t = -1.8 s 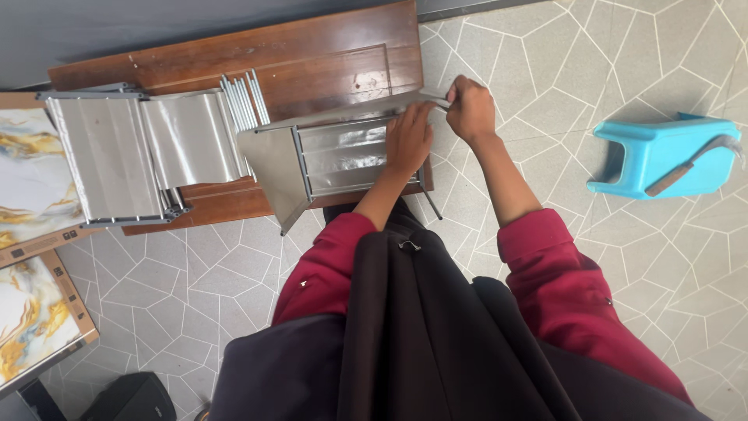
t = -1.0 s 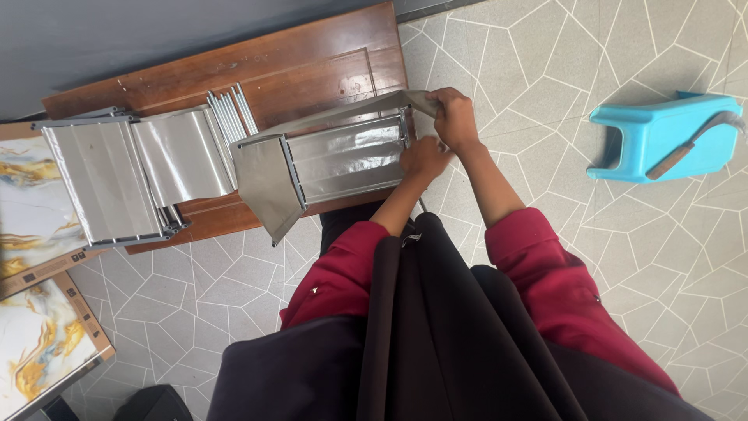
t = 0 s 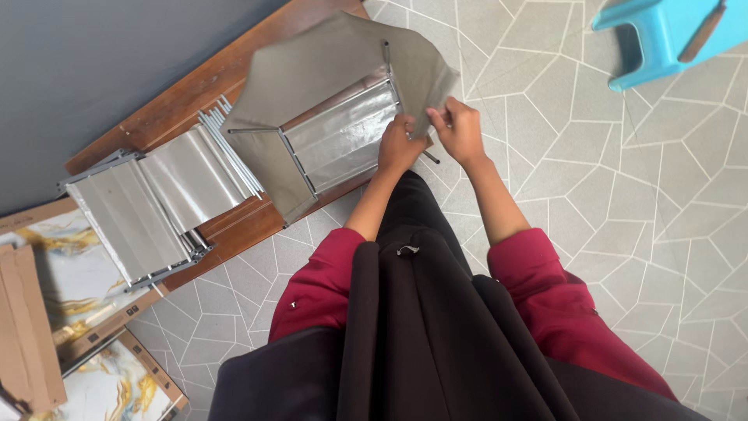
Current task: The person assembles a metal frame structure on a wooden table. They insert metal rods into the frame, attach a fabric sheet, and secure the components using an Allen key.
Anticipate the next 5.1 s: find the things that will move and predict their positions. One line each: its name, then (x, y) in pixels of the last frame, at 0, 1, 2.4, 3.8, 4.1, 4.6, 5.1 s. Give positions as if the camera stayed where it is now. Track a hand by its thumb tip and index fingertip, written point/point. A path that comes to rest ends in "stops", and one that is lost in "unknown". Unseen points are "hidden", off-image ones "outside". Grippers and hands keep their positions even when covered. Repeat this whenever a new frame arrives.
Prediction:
grey fabric sheet: (321, 64) (305, 83) (305, 87) (312, 91) (320, 99) (327, 100) (329, 101)
left hand: (424, 130)/(410, 119) (421, 144)/(413, 150) (433, 153)/(425, 153) (422, 159)/(420, 160) (418, 167)/(419, 165) (435, 158)/(435, 148) (430, 165)/(430, 152)
right hand: (429, 110)/(446, 118) (424, 168)/(428, 159) (436, 158)/(443, 135) (423, 155)/(434, 153) (424, 161)/(427, 147) (435, 161)/(440, 159) (432, 164)/(437, 155)

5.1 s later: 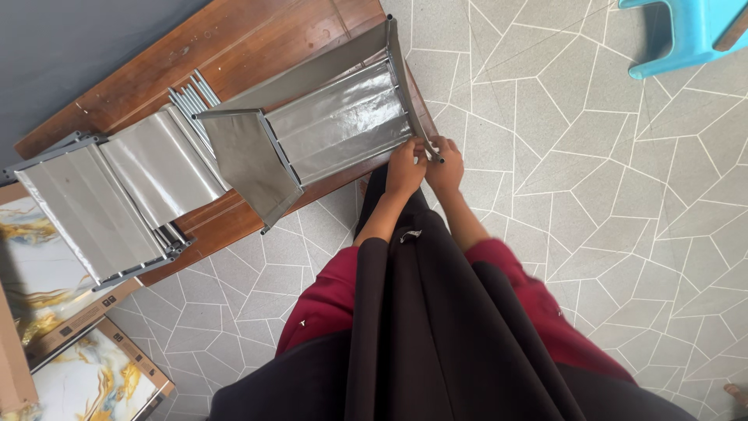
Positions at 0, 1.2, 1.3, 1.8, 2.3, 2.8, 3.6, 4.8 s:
grey fabric sheet: (310, 77) (399, 190) stops
fabric shelf panel with grey end bars: (89, 213) (89, 213) (89, 213) (89, 213) (89, 213) (121, 238) (68, 260) (347, 118)
left hand: (423, 156)/(423, 141) (349, 181)/(344, 168) (322, 194)/(320, 181) (166, 273)/(164, 264) (124, 301)/(122, 297) (162, 299)/(163, 299) (70, 342)/(90, 328) (256, 221)/(250, 194)
right hand: (426, 154)/(432, 144) (372, 160)/(384, 147) (342, 173)/(344, 168) (184, 248)/(188, 248) (134, 285)/(140, 286) (156, 266)/(161, 262) (87, 303)/(93, 300) (332, 199)/(344, 176)

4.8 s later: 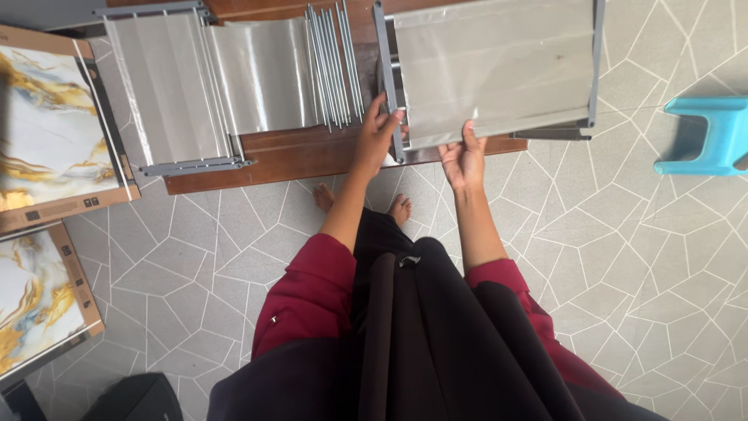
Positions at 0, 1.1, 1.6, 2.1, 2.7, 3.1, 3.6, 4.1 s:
fabric shelf panel with grey end bars: (493, 68) (507, 61) (503, 56) (503, 60) (507, 58) (505, 57) (500, 60) (498, 63)
left hand: (401, 113)/(390, 93) (402, 118)/(406, 121) (399, 127)/(410, 136) (400, 122)/(406, 127) (400, 124)/(406, 129) (402, 124)/(408, 136) (396, 123)/(408, 146) (397, 124)/(404, 128)
right hand: (469, 123)/(477, 111) (475, 114)/(482, 105) (436, 127)/(437, 130) (438, 127)/(439, 122) (440, 124)/(443, 122) (441, 124)/(444, 117) (438, 125)/(439, 119) (437, 126)/(439, 121)

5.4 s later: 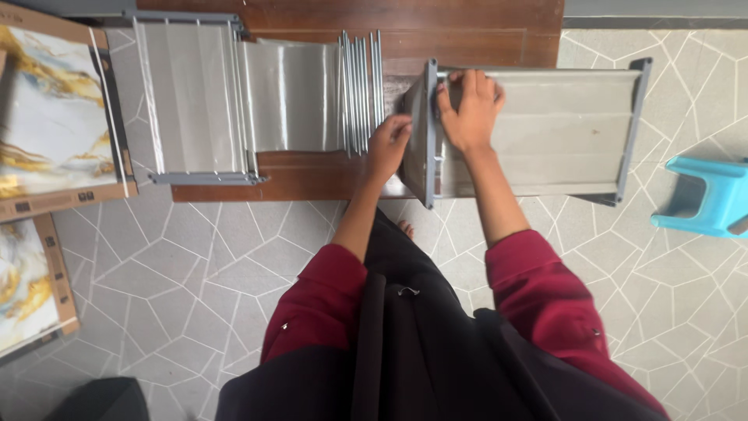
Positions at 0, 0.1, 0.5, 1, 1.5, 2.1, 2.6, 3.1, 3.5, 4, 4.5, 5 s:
fabric shelf panel with grey end bars: (535, 132) (535, 125) (528, 122) (526, 124) (525, 124) (530, 137) (520, 143) (508, 138) (522, 141) stops
left hand: (412, 126)/(411, 117) (420, 108)/(415, 91) (423, 84)/(424, 68) (422, 85)/(423, 70) (423, 89)/(425, 76) (412, 104)/(412, 101) (520, 67)/(524, 59) (617, 69)/(600, 71) (610, 78)/(599, 76) (603, 81)/(593, 86) (618, 96)/(598, 81) (622, 88)/(608, 73)
right hand: (441, 89)/(453, 79) (430, 86)/(451, 68) (427, 89)/(433, 68) (424, 87)/(428, 67) (429, 52)/(437, 29) (396, 45)/(414, 34) (567, 84)/(561, 85) (600, 98)/(602, 85) (594, 96)/(596, 83) (595, 91)/(594, 80) (598, 88)/(600, 76) (603, 91)/(604, 75)

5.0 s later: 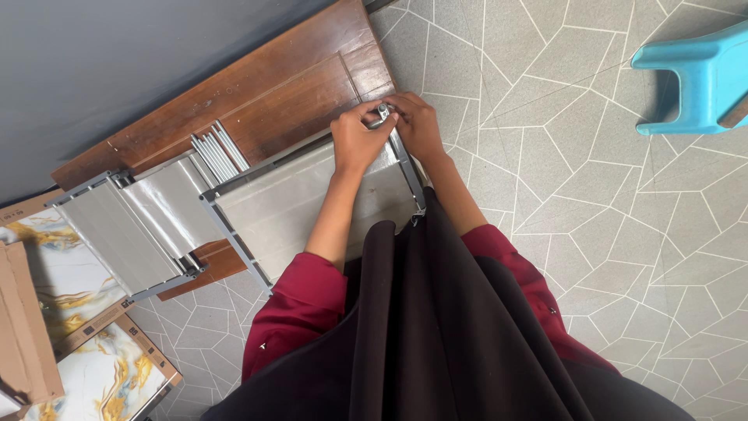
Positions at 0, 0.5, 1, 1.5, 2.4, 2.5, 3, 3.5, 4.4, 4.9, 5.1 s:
fabric shelf panel with grey end bars: (316, 206) (312, 204) (311, 203) (308, 204) (318, 221) (326, 218) (339, 193) stops
left hand: (394, 116)/(380, 99) (390, 116)/(380, 99) (389, 118)/(380, 101) (391, 133)/(382, 118) (423, 167)/(416, 143) (432, 212)/(442, 196) (450, 210)/(460, 206) (442, 210)/(458, 202) (445, 212)/(455, 202) stops
right hand: (395, 112)/(385, 98) (391, 111)/(385, 98) (394, 115)/(384, 101) (356, 60)/(354, 57) (454, 139)/(445, 141) (469, 174)/(458, 171) (444, 217)/(451, 211) (447, 214)/(450, 202) (450, 218)/(454, 210) stops

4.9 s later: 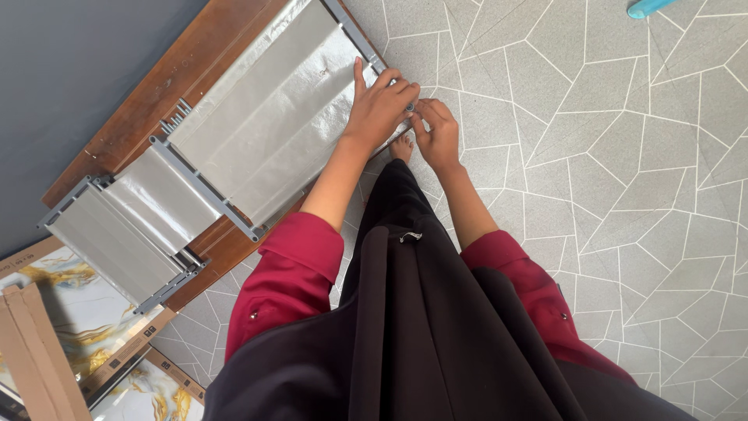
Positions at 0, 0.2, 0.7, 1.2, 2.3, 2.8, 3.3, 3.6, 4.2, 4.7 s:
fabric shelf panel with grey end bars: (280, 115) (280, 116) (282, 110) (272, 116) (274, 146) stops
handful of thin metal rods: hidden hidden hidden hidden hidden (176, 184) (176, 184) (203, 169) (144, 218) outside
left hand: (407, 113)/(416, 91) (406, 115)/(415, 94) (409, 112)/(419, 89) (407, 119)/(402, 64) (243, 206)/(231, 181) (158, 277)/(160, 269) (208, 227)/(209, 223) (228, 217)/(229, 211) (196, 229)/(194, 221) (181, 254)/(176, 239)
right hand: (411, 115)/(412, 102) (411, 114)/(412, 102) (414, 113)/(414, 101) (407, 47)/(395, 56) (201, 176)/(199, 172) (165, 262)/(168, 259) (247, 202)/(255, 198) (272, 194)/(281, 187) (215, 209)/(224, 207) (72, 310)/(78, 297)

